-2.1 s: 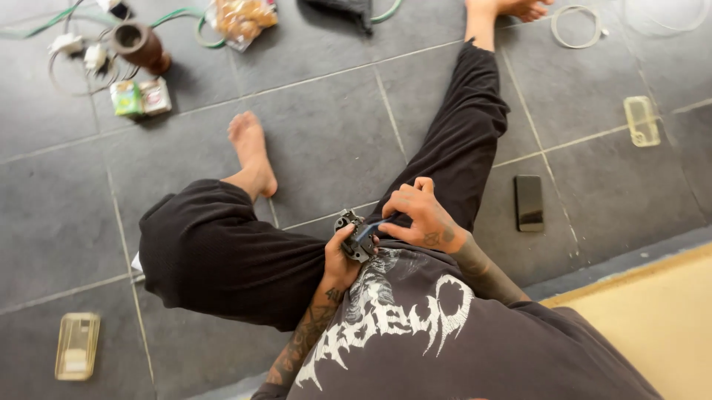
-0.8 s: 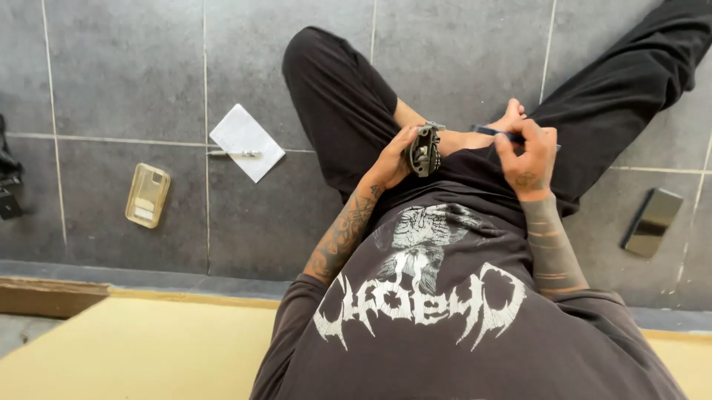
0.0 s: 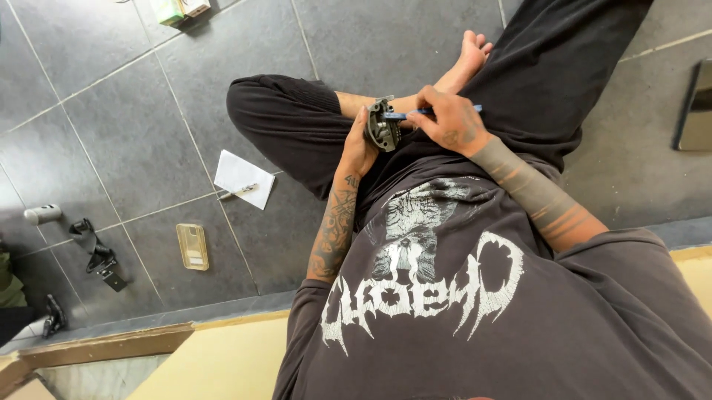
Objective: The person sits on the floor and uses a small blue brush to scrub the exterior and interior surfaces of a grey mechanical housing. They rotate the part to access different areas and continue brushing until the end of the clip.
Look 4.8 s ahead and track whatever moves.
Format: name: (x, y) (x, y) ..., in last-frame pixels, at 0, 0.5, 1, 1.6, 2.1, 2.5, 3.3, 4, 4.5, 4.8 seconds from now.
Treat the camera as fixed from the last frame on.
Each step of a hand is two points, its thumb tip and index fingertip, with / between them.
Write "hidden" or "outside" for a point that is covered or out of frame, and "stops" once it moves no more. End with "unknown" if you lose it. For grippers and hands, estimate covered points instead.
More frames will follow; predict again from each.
grey mechanical housing: (384, 126) (380, 128) (369, 115) (381, 120) (384, 119) (368, 116) (384, 121) (393, 134) (391, 121) (397, 125)
small blue brush: (414, 114) (399, 118) (391, 120) (387, 107) (395, 114) (409, 126) (387, 118) (391, 118) (418, 111) (434, 120)
left hand: (363, 108)/(383, 101) (359, 108)/(383, 102) (344, 109)/(365, 97) (356, 110)/(376, 97) (361, 111)/(374, 98) (344, 114)/(358, 98) (362, 111)/(376, 98) (378, 102)/(395, 102) (375, 101)/(387, 97) (387, 104)/(395, 103)
right hand: (413, 111)/(425, 102) (402, 109)/(418, 102) (402, 116)/(407, 120) (393, 106)/(392, 108) (393, 115)/(387, 109) (411, 122)/(411, 121) (390, 116)/(387, 115) (389, 118)/(394, 113) (406, 114)/(408, 111) (406, 120)/(410, 119)

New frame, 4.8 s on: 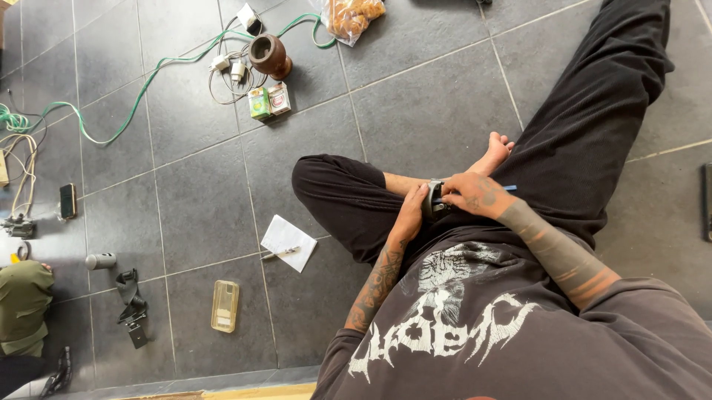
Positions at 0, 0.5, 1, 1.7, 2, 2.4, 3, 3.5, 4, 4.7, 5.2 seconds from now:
small blue brush: (467, 197) (470, 190) (458, 193) (474, 189) (478, 192) (467, 196) (453, 202) (468, 218) (455, 217) (449, 208) (444, 209)
left hand: (426, 181)/(432, 182) (426, 180)/(431, 180) (413, 179)/(418, 173) (431, 180)/(436, 180) (432, 182)/(438, 183) (430, 187)/(434, 181) (424, 196)/(424, 183) (426, 198)/(424, 184) (417, 198)/(418, 183) (413, 197)/(423, 192) (416, 190)/(426, 188)
right hand: (442, 196)/(446, 195) (443, 191)/(442, 192) (445, 190)/(449, 193) (447, 196)/(448, 195) (450, 198)/(451, 197) (446, 195)/(449, 198) (446, 201)/(442, 206) (460, 212)/(449, 206) (472, 226)/(446, 207) (459, 213)/(445, 204) (453, 212)/(445, 205)

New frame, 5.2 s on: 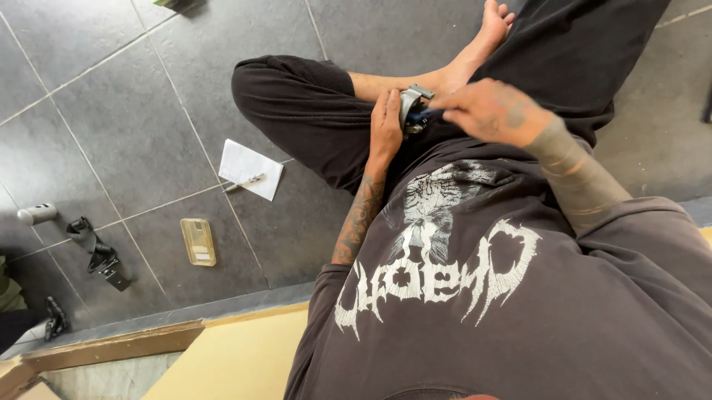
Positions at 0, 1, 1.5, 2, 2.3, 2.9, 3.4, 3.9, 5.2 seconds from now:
grey mechanical housing: (414, 110) (415, 113) (410, 113) (397, 104) (390, 101) (382, 97) (387, 104) stops
small blue brush: (428, 112) (432, 108) (432, 112) (422, 113) (415, 111) (391, 99) (422, 86) (421, 99) (426, 84)
left hand: (393, 90)/(405, 85) (394, 89)/(412, 95) (386, 88)/(408, 89) (369, 81)/(389, 82) (357, 82)/(383, 80) (346, 83)/(376, 76) (363, 82)/(398, 84) (361, 81)/(397, 89) (369, 83)/(402, 92)
right hand: (439, 115)/(430, 106) (444, 112)/(431, 106) (448, 113)/(437, 108) (439, 116)/(426, 108) (441, 114)/(430, 106) (417, 112)/(409, 101) (446, 89)/(430, 80) (450, 102)/(432, 91) (450, 90)/(434, 79)

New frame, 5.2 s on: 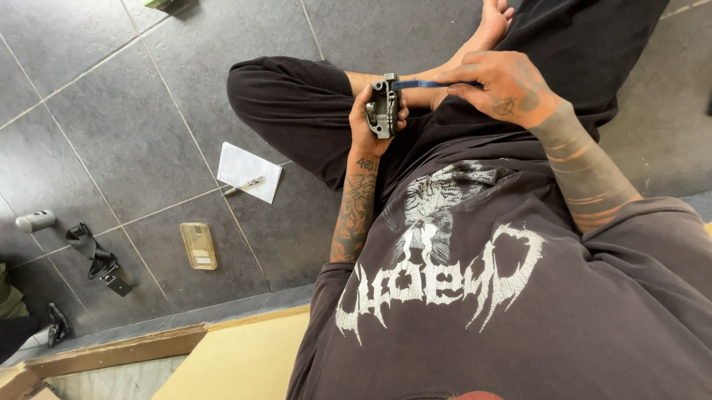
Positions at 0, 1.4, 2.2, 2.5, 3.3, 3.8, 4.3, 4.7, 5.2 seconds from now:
grey mechanical housing: (383, 107) (377, 107) (392, 92) (397, 95) (390, 89) (397, 79) (398, 79) (408, 83) (414, 80)
small blue brush: (427, 84) (429, 77) (475, 69) (456, 78) (430, 74) (439, 82) (455, 94) (445, 86) (456, 71)
left hand: (369, 84)/(402, 92) (363, 83)/(392, 92) (386, 71)/(410, 70) (393, 75)/(402, 68) (376, 62)/(401, 69) (378, 53)/(409, 59) (386, 49)/(407, 49) (395, 59)/(418, 60) (401, 52)/(425, 63)
right hand: (451, 90)/(435, 78) (435, 88)/(432, 76) (482, 64)/(479, 64) (465, 68)/(464, 71) (431, 71)/(449, 58) (439, 83)/(458, 70) (455, 89)/(466, 71) (450, 77)/(458, 63) (456, 67)/(474, 55)

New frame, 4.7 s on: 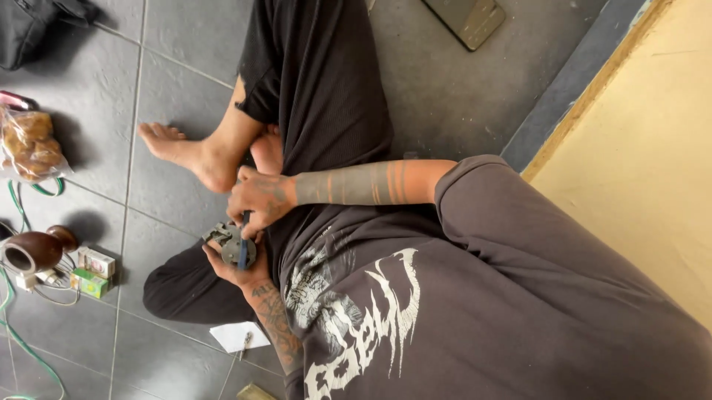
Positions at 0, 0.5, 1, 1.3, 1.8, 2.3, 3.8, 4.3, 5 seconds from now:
grey mechanical housing: (233, 247) (234, 241) (235, 241) (239, 235) (233, 241) (243, 229) (232, 245) (231, 254) (239, 243)
small blue brush: (244, 241) (239, 228) (231, 221) (234, 214) (245, 227) (243, 211) (229, 201) (234, 211) (230, 217)
left hand: (203, 251)/(227, 225) (203, 242)/(233, 222) (206, 240)/(229, 221) (213, 237)/(230, 217) (205, 242)/(226, 228) (209, 243)/(219, 217) (204, 254)/(219, 228) (200, 262)/(222, 235) (196, 263)/(225, 220)
right hand: (239, 237)/(242, 215) (236, 228)/(244, 205) (232, 216)/(238, 197) (240, 210)/(243, 199) (239, 221)/(247, 207) (242, 208)/(248, 197) (232, 197)/(246, 190) (236, 209)/(243, 200) (234, 214)/(237, 201)

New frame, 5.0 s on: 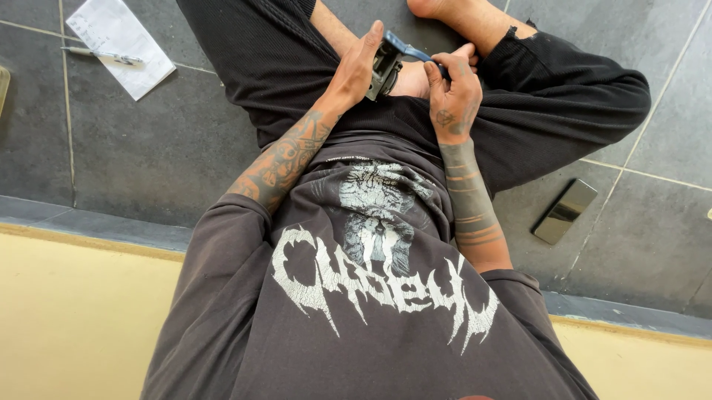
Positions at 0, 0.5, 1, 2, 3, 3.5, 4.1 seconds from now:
grey mechanical housing: (384, 70) (383, 68) (376, 55) (383, 62) (340, 35) (358, 55) (383, 64)
small blue brush: (413, 52) (395, 63) (414, 46) hidden (402, 70) (449, 76) (411, 42)
left hand: (376, 22)/(392, 37) (364, 14)/(396, 55) (361, 13)/(387, 36) (386, 51)/(389, 20) (332, 4)/(348, 10) (358, 15)/(373, 29) (382, 13)/(397, 41)
right hand: (427, 63)/(432, 60) (416, 71)/(416, 63) (439, 63)/(433, 57) (414, 81)/(403, 68) (417, 86)/(421, 74) (460, 91)/(458, 89) (416, 69)/(404, 52)

